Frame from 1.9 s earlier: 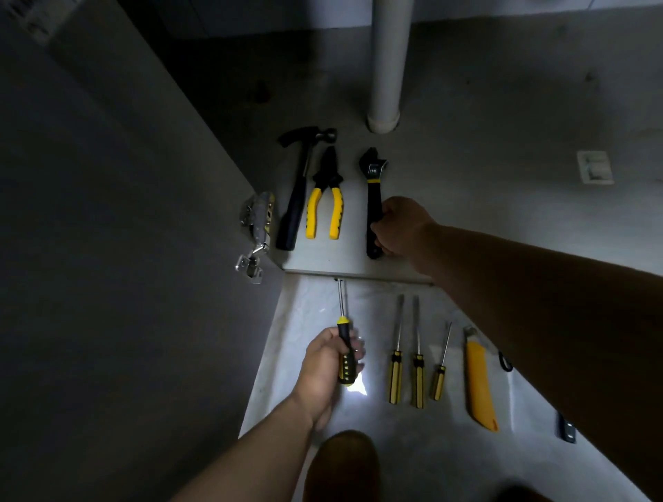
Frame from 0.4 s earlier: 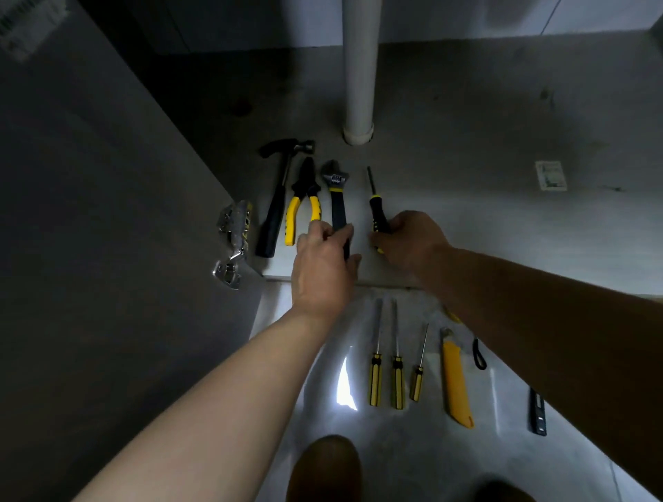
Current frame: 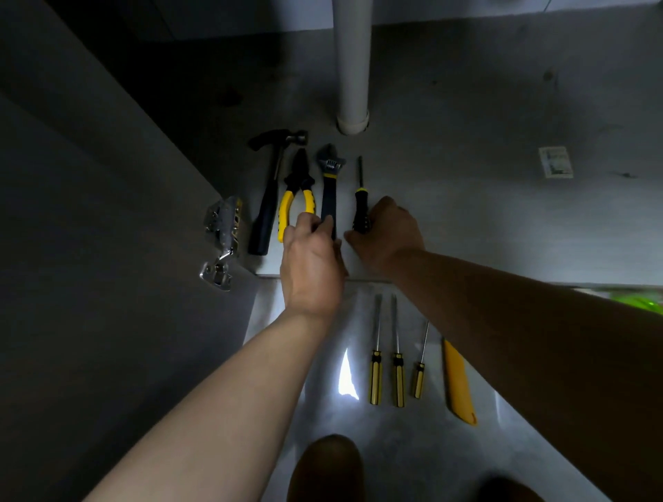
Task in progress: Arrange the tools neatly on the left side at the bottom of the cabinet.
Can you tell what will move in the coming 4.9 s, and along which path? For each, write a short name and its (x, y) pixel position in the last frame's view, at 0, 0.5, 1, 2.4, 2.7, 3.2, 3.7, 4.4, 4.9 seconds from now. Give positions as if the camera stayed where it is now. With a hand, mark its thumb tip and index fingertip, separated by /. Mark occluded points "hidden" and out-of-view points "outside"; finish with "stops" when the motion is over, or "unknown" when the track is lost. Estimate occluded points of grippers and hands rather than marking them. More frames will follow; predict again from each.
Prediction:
thick black and yellow screwdriver: (362, 202) (360, 205) (360, 205) (363, 196) (349, 195) stops
long yellow striped screwdriver: (376, 352) (376, 352) (375, 357) (394, 206) (387, 204) (366, 196) stops
long yellow striped screwdriver: (398, 353) (398, 353) (395, 357) (416, 201) (402, 200) (392, 197) (390, 199) (405, 199) (405, 199)
small yellow striped screwdriver: (422, 362) (422, 362) (422, 362) (422, 362) (422, 362) (422, 362) (422, 362) (425, 355) (423, 328)
yellow utility knife: (458, 380) (458, 380) (458, 380) (458, 380) (458, 380) (458, 380) (458, 380) (454, 363) (445, 357)
left hand: (327, 240)/(328, 224) (381, 358)/(369, 345) (375, 387)/(368, 378) (371, 239)/(376, 209) (360, 237)/(357, 205) (360, 253)/(372, 204) (354, 246)/(366, 210) (436, 382)/(418, 358) (432, 349)/(428, 339)
right hand: (347, 230)/(373, 214) (399, 338)/(402, 334) (391, 378)/(403, 381) (403, 232)/(408, 203) (390, 251)/(392, 207) (388, 247)/(384, 210) (392, 254)/(386, 207) (441, 389)/(466, 386) (440, 378)/(443, 381)

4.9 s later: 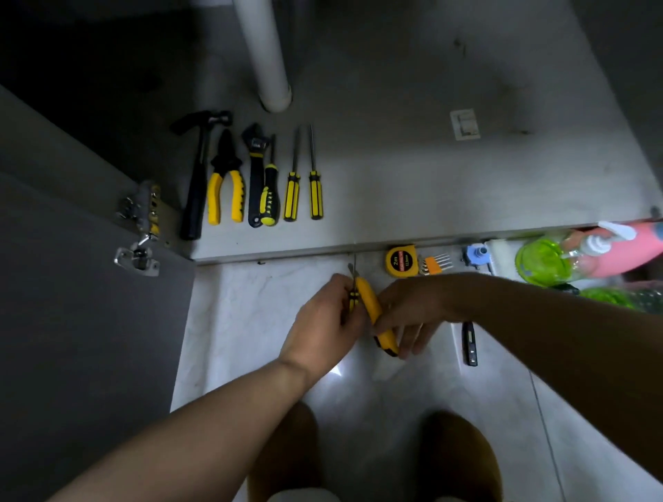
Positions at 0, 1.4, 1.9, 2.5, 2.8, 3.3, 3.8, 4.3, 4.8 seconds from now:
long yellow striped screwdriver: (294, 174) (294, 174) (294, 174) (294, 174) (294, 174) (297, 154) (296, 166) (287, 161) (285, 156)
long yellow striped screwdriver: (314, 173) (314, 173) (314, 173) (308, 166) (307, 168) stops
small yellow striped screwdriver: (353, 290) (316, 158) (325, 176) (327, 175) (329, 174) (331, 174) (337, 164) (329, 162) (326, 170)
yellow utility knife: (375, 314) (353, 176) (354, 177) (354, 176) (354, 177) (359, 174) (359, 168) stops
left hand: (363, 308)/(359, 299) (314, 208)/(329, 168) (305, 215)/(328, 172) (311, 211)/(335, 176) (303, 216)/(331, 185) (320, 215)/(322, 160) (305, 217)/(302, 167) (304, 214)/(296, 160) (312, 211)/(313, 163)
right hand: (372, 333)/(378, 336) (348, 200)/(369, 183) (345, 210)/(366, 185) (346, 206)/(366, 181) (346, 207)/(366, 181) (357, 203)/(373, 188) (312, 220)/(303, 184) (315, 215)/(311, 183) (335, 201)/(323, 181)

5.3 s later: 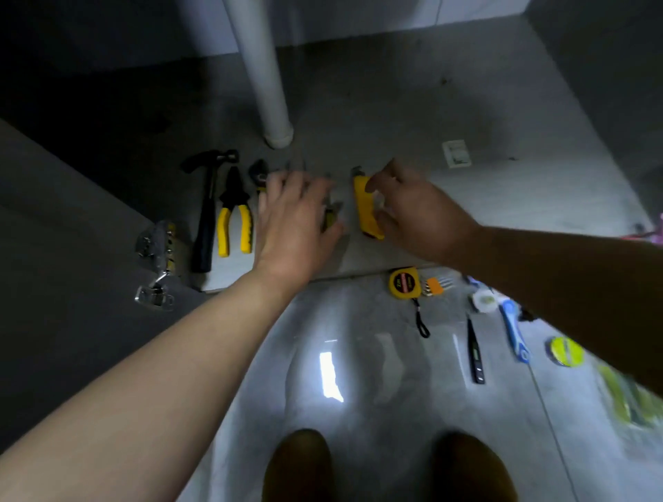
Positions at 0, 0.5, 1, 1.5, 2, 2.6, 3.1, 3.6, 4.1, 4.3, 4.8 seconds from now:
yellow tape measure: (405, 283) (411, 281) (402, 294) (370, 289) (323, 171) (346, 142) stops
black voltage tester pen: (474, 351) (483, 345) (454, 341) (417, 209) (396, 199) (393, 213) stops
hex key set in orange holder: (435, 286) (435, 286) (435, 286) (435, 286) (435, 286) (435, 286) (427, 292) (418, 300) (407, 310) (405, 238) (392, 163)
left hand: (341, 223)/(328, 187) (408, 332)/(433, 303) (398, 313)/(417, 288) (383, 312)/(396, 286) (346, 180)/(337, 156) (356, 151)/(341, 125) (456, 282)/(465, 283) (427, 307)/(426, 297) (409, 308)/(405, 294) (384, 224)/(391, 220) (391, 248)/(409, 205)
right hand: (382, 211)/(372, 188) (479, 358)/(488, 352) (452, 362)/(458, 352) (419, 228)/(433, 222) (393, 233)/(389, 205) (357, 245)/(351, 216) (442, 313)/(444, 313) (452, 320)/(453, 315) (424, 303)/(424, 303) (425, 231)/(420, 230) (401, 165)/(403, 158)

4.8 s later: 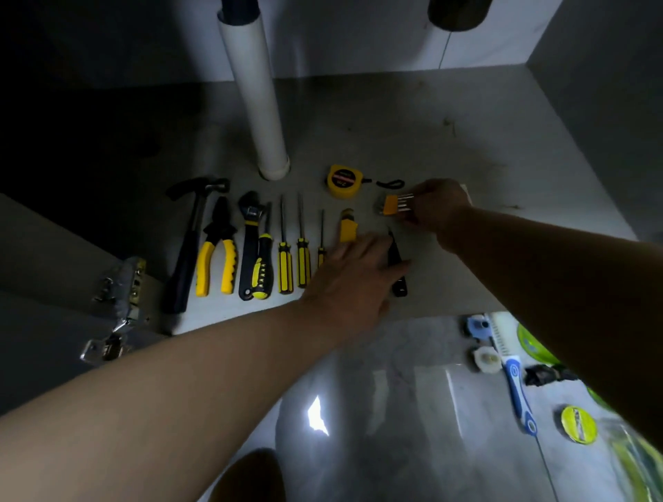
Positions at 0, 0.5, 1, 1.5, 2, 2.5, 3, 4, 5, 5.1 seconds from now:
black voltage tester pen: (396, 262) (381, 255) stops
white plastic fitting: (487, 359) (487, 359) (487, 359) (457, 376) (437, 353) (379, 258) (376, 266) (426, 264) stops
blue plastic fitting: (479, 327) (479, 327) (479, 327) (479, 327) (472, 330) (468, 257) (422, 206) stops
blue and white scrub brush: (512, 368) (512, 368) (512, 368) (512, 368) (512, 368) (512, 368) (512, 368) (512, 368) (502, 375) (506, 381)
left hand: (388, 299)/(411, 254) (377, 284)/(395, 246) (471, 378)/(485, 372) (470, 403)/(472, 352) (467, 377)/(462, 363) (399, 270)/(394, 245) (384, 280)/(380, 252) (390, 304)/(404, 293) (440, 379)/(454, 310) (439, 377)/(450, 306)
right hand: (403, 207)/(405, 200) (416, 220)/(415, 204) (514, 361)/(510, 355) (474, 379)/(475, 377) (487, 344)/(476, 324) (480, 260)/(474, 251) (424, 198)/(426, 195) (450, 277)/(443, 252) (492, 407)/(510, 417) (498, 419)/(521, 429)

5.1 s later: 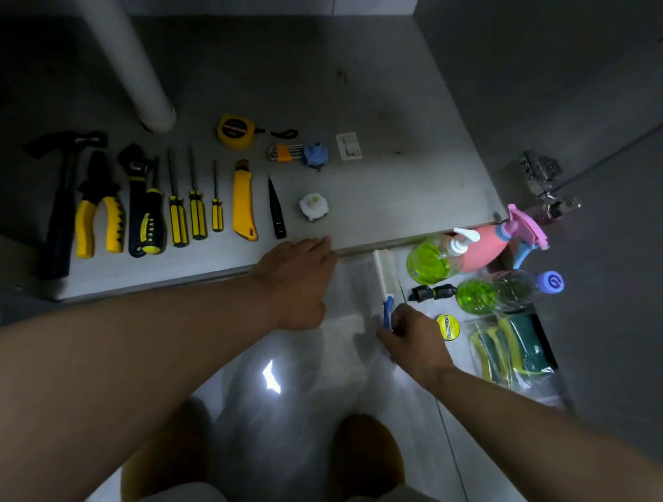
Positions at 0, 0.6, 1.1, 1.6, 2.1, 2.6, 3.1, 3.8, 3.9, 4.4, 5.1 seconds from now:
blue and white scrub brush: (388, 300) (350, 179) (346, 187) stops
black bundled strap: (432, 293) (432, 293) (424, 294) (405, 310) (340, 313) (340, 306) (327, 233) (350, 226) (376, 210) (372, 202) (379, 202)
yellow-labelled electrical tape roll: (448, 327) (448, 327) (448, 327) (448, 327) (448, 327) (429, 334) (389, 184) (364, 160) stops
left hand: (327, 301)/(338, 242) (324, 296)/(337, 237) (321, 294)/(337, 242) (338, 335)/(353, 326) (346, 319)/(346, 327) (346, 309)/(350, 311) (329, 226)/(335, 228) (328, 228)/(329, 215) (314, 224)/(321, 215) (317, 249)/(329, 245) (475, 394)/(474, 370)
right hand: (382, 330)/(398, 334) (343, 205)/(360, 200) (436, 327)/(424, 297) (419, 315)/(412, 307) (375, 342)/(366, 321) (426, 341)/(433, 320) (380, 192)/(386, 171) (361, 236)/(356, 231) (387, 219)/(389, 216) (369, 214)/(386, 218) (530, 423)/(536, 404)

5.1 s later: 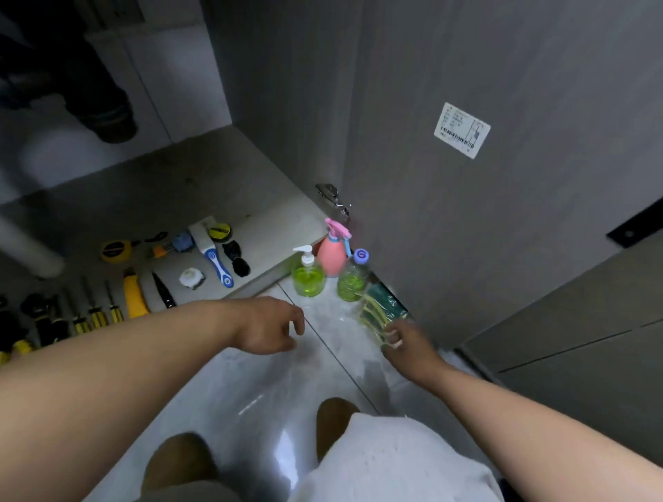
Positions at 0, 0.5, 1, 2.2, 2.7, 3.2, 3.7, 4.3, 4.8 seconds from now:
clear bottle with blue cap: (354, 276) (346, 277) (287, 222) (225, 178) (232, 175) stops
pink spray bottle: (334, 252) (334, 252) (334, 252) (280, 169) (273, 168) stops
green soap pump bottle: (308, 276) (308, 276) (308, 276) (308, 276) (308, 276) (298, 273) (303, 236) (290, 194) (294, 197)
left hand: (299, 340)/(304, 329) (296, 301)/(300, 276) (303, 240)/(281, 217) (242, 191)/(217, 174) (246, 186)/(222, 170) (236, 211)/(214, 194) (263, 258)/(265, 247) (267, 282)/(264, 261) (333, 298)/(327, 287)
right hand: (384, 350)/(385, 336) (356, 265)/(352, 258) (300, 189)/(304, 184) (262, 132)/(278, 128) (275, 133)/(280, 126) (294, 262)/(289, 248) (295, 190)/(301, 195) (295, 169)/(293, 152) (386, 332)/(394, 347)

